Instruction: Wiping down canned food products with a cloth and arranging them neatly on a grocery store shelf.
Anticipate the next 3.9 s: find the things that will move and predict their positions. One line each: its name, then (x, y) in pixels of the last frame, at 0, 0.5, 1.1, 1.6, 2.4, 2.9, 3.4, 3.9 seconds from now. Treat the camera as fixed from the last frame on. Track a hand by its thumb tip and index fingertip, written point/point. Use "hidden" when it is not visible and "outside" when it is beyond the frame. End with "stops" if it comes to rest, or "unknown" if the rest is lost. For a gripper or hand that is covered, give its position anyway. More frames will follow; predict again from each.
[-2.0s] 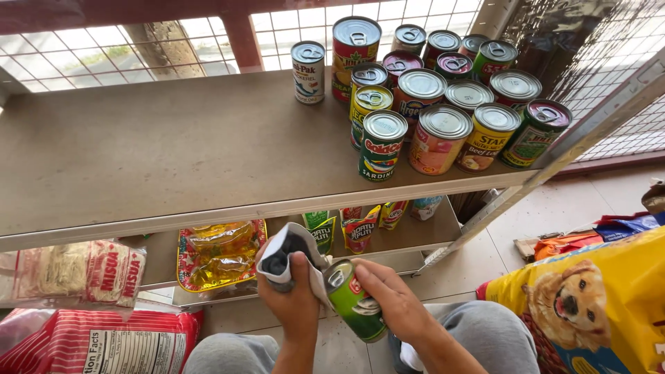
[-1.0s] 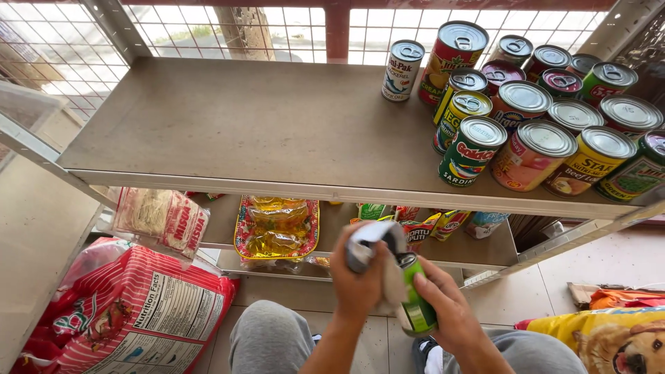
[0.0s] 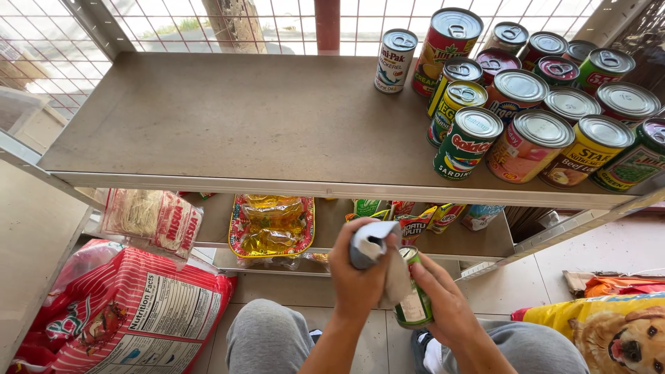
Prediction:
grey and white cloth: (378, 255) (394, 266) (368, 254) (371, 256) (393, 258) (407, 267) (402, 272) (358, 244)
green 555 sardines can: (412, 289) (426, 292) (411, 290) (408, 288) (421, 266) (422, 260) (427, 268) (428, 234)
left hand: (395, 248)/(379, 225) (410, 264)/(393, 234) (388, 246)/(365, 226) (388, 252)/(370, 228) (416, 271)/(385, 222) (432, 287)/(406, 225) (419, 270)/(400, 224) (347, 220)/(357, 218)
right hand: (421, 267)/(404, 249) (437, 268)/(416, 263) (426, 257)/(402, 266) (411, 281)/(391, 263) (442, 247)/(408, 241) (437, 250)/(405, 246) (440, 253)/(412, 249) (418, 235)/(429, 199)

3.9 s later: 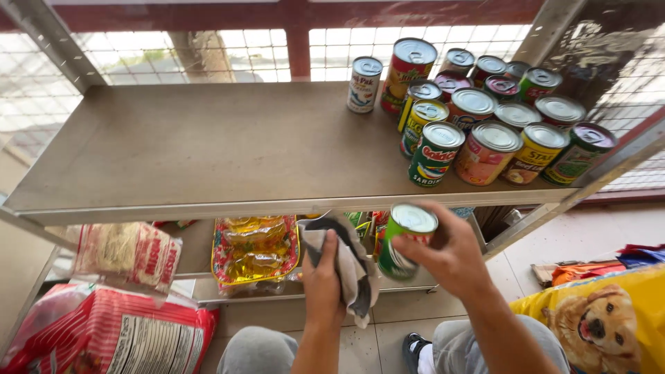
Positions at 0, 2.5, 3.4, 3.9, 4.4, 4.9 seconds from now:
grey and white cloth: (341, 258) hidden hidden (389, 289) (322, 260) (382, 287)
green 555 sardines can: (405, 241) (363, 114) stops
Lucky 7 sardines can: hidden outside (390, 192) (397, 273) (377, 300) (381, 300)
right hand: (396, 243)/(402, 208) outside unknown

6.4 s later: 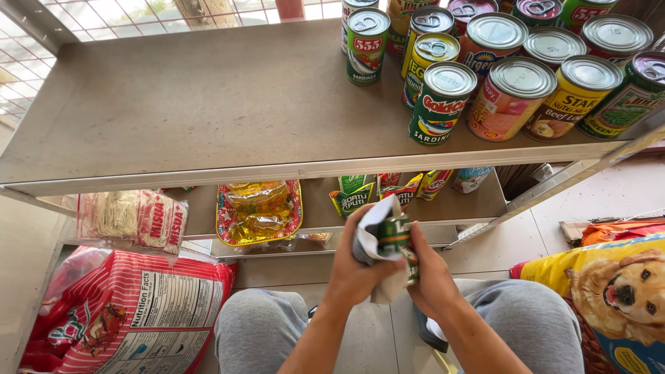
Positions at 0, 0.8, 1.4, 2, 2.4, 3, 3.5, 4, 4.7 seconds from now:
grey and white cloth: (374, 247) (374, 233) (376, 247) (396, 255) (366, 234) (389, 250) (384, 253) (387, 253) (369, 239)
Lucky 7 sardines can: (398, 247) (412, 250) (399, 244) (418, 258) (406, 252) (416, 249) (413, 253) (413, 253) (407, 268)
left hand: (400, 263)/(376, 209) (393, 264)/(383, 223) (402, 262)/(381, 211) (410, 275)/(399, 213) (381, 246)/(367, 209) (406, 255)/(387, 208) (408, 260)/(389, 208) (415, 263)/(393, 211) (381, 235)/(374, 217)
right hand: (416, 230)/(384, 236) (434, 214)/(395, 231) (413, 228)/(384, 243) (420, 231)/(388, 227) (421, 232)/(392, 231) (429, 226)/(399, 231) (433, 225)/(398, 231) (424, 230)/(395, 233) (423, 228)/(389, 240)

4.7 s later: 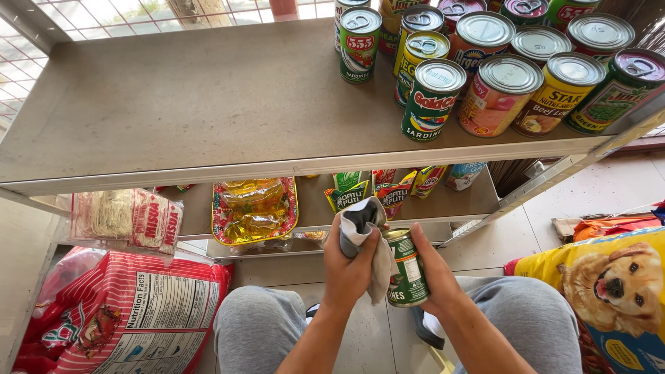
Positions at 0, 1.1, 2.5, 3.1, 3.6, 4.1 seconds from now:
grey and white cloth: (366, 239) (359, 227) (377, 243) (368, 235) (331, 227) (298, 224)
Lucky 7 sardines can: (403, 268) (401, 261) (402, 254) (400, 264) (384, 210) (356, 86)
left hand: (378, 235)/(370, 218) (367, 222)/(361, 210) (392, 246)/(379, 214) (374, 227)/(366, 211) (309, 198)/(320, 202) (261, 194)/(280, 197)
right hand: (419, 229)/(386, 241) (415, 227)/(393, 237) (414, 230)/(399, 221) (410, 231)/(391, 225) (383, 211)/(394, 162) (352, 85)/(363, 39)

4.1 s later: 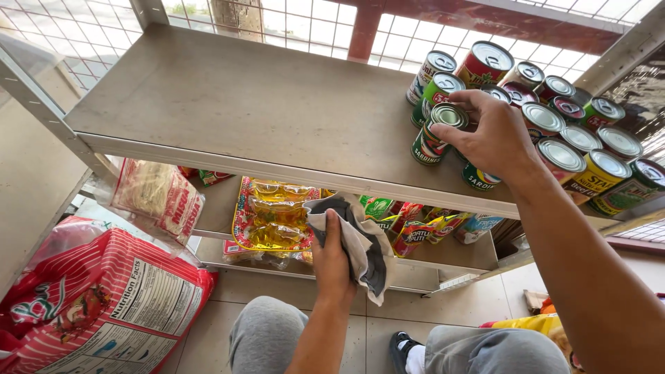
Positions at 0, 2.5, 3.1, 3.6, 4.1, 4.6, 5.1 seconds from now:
grey and white cloth: (355, 241) (350, 227) (440, 268) (376, 244) (381, 250) (407, 272) (407, 275)
Lucky 7 sardines can: (439, 135) (444, 117) stops
Gold Cup sardines can: hidden (461, 240) (433, 268) (412, 268) (413, 275) (436, 271) (427, 274)
left hand: (332, 206)/(339, 213) (332, 217)/(356, 204) (470, 307)/(438, 224) (380, 233)/(379, 229) (387, 240)/(384, 236) (425, 292)/(419, 233) (424, 278)/(411, 233)
right hand: (432, 133)/(447, 99) (467, 225)/(460, 199) (443, 249)/(416, 238) (437, 240)/(408, 241) (434, 254)/(414, 252) (452, 249)/(428, 246) (446, 251)/(432, 249)

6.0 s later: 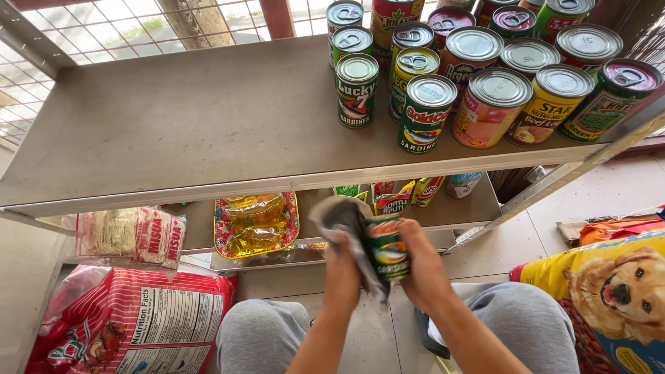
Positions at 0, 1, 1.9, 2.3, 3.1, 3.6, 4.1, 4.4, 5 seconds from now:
grey and white cloth: (348, 237) (376, 253) (349, 233) (353, 236) (373, 251) (367, 250) (361, 241) (334, 231) (350, 234)
Gold Cup sardines can: (389, 249) (399, 249) (395, 249) (392, 260) (394, 243) (383, 236) (376, 238) (374, 253) (382, 265)
left hand: (346, 236)/(362, 228) (397, 272)/(373, 214) (346, 224)/(356, 221) (361, 230)/(354, 219) (399, 266)/(371, 209) (395, 255)/(368, 211) (380, 243)/(364, 217) (334, 221)/(336, 216) (366, 239)/(352, 217)
right hand: (399, 230)/(384, 222) (413, 222)/(388, 235) (417, 217)/(383, 226) (402, 230)/(380, 244) (406, 229)/(380, 226) (406, 238)/(387, 220) (390, 255)/(380, 220) (365, 278)/(372, 223) (375, 283)/(376, 221)

